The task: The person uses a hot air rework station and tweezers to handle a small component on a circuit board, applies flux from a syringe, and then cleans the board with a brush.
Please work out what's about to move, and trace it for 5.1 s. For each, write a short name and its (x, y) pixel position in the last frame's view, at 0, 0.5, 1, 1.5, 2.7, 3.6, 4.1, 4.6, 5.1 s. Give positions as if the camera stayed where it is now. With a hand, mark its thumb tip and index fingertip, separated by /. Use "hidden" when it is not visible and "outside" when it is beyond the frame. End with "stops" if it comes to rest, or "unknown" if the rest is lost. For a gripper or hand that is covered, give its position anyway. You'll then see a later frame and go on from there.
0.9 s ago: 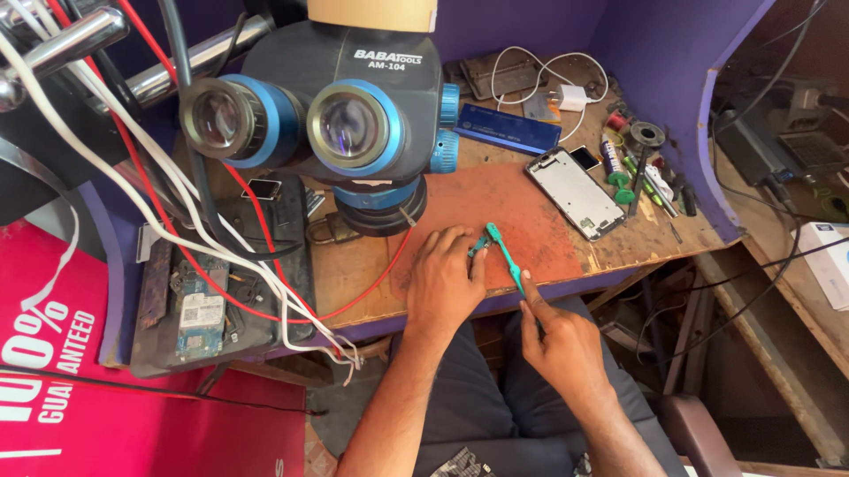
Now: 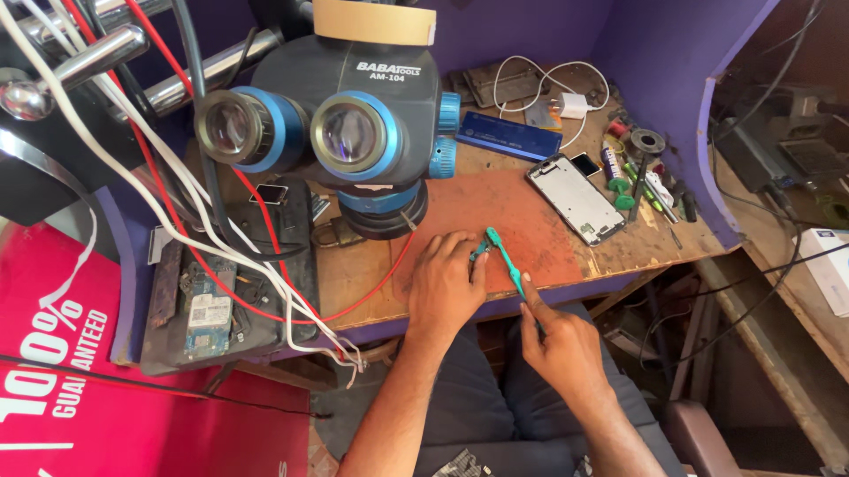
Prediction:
green toothbrush: (511, 268) (511, 269) (509, 269) (512, 272) (516, 286) (514, 292) (513, 284) stops
right hand: (524, 313)/(524, 276) (524, 312)/(525, 274) (524, 311)/(523, 275) (525, 312)/(526, 277) (532, 334)/(530, 297) (532, 343)/(529, 306) (527, 335)/(525, 299) (521, 329)/(521, 291) (518, 334)/(519, 295)

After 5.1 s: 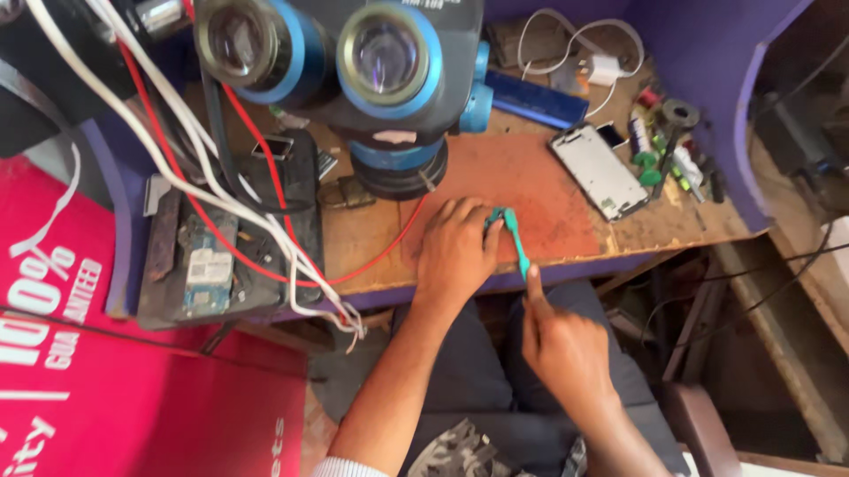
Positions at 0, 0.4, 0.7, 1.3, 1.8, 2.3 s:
right hand: (527, 309)/(532, 269) (528, 291)/(532, 258) (530, 305)/(532, 269) (528, 299)/(532, 262) (529, 290)/(533, 255) (530, 302)/(534, 264)

